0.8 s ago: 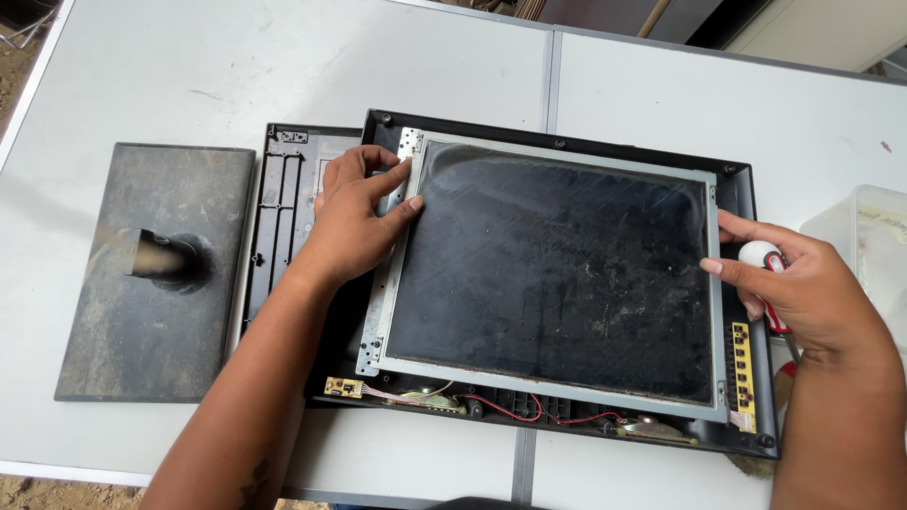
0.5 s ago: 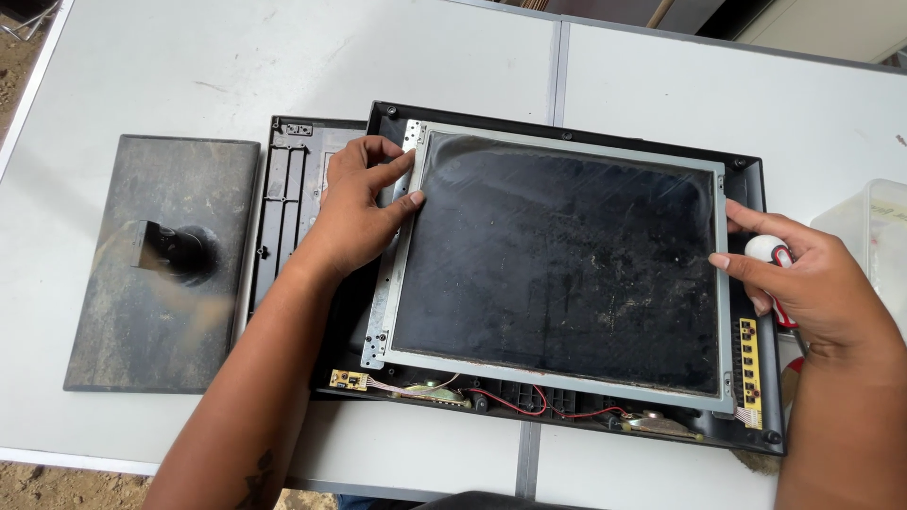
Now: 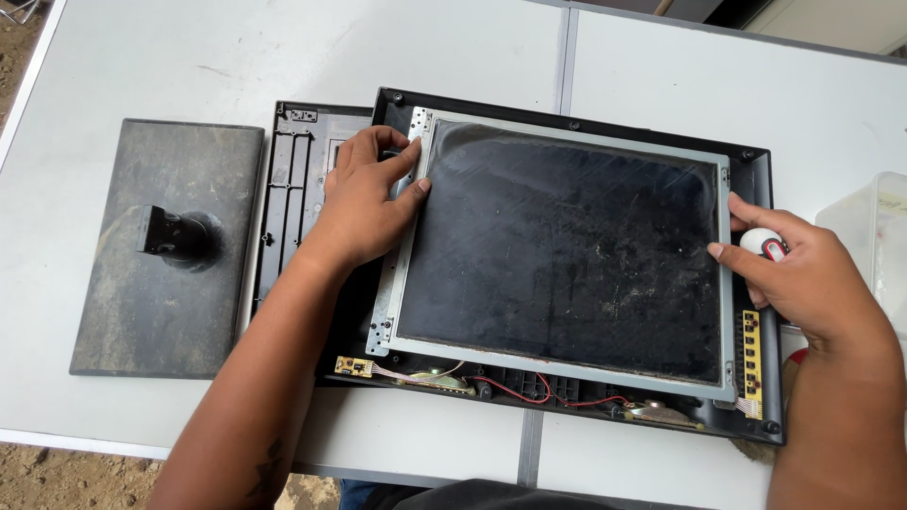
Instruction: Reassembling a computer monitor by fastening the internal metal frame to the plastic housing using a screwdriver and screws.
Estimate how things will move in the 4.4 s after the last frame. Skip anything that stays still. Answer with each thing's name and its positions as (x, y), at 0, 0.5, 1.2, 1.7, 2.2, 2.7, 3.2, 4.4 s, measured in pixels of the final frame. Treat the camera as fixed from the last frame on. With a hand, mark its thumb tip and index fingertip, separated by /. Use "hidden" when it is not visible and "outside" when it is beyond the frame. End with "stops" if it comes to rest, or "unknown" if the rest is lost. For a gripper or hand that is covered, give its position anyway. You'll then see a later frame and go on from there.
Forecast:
LCD panel in metal frame: (560, 254) (555, 250) (531, 259) (541, 245) stops
red and white screwdriver: (769, 255) (771, 251) outside outside outside outside outside outside
clear plastic container: (870, 248) (870, 248) (870, 248) (870, 248) (870, 248) (870, 248) (870, 248) outside
left hand: (424, 184)/(426, 151) (429, 185)/(426, 149) (449, 203)/(427, 139) (473, 234)/(492, 183) (536, 347)/(561, 278) (537, 333)/(561, 269) (530, 333)/(542, 269) (535, 350)/(563, 279)
right hand: (716, 249)/(726, 201) (722, 231)/(734, 196) outside/(899, 183) outside outside outside outside outside

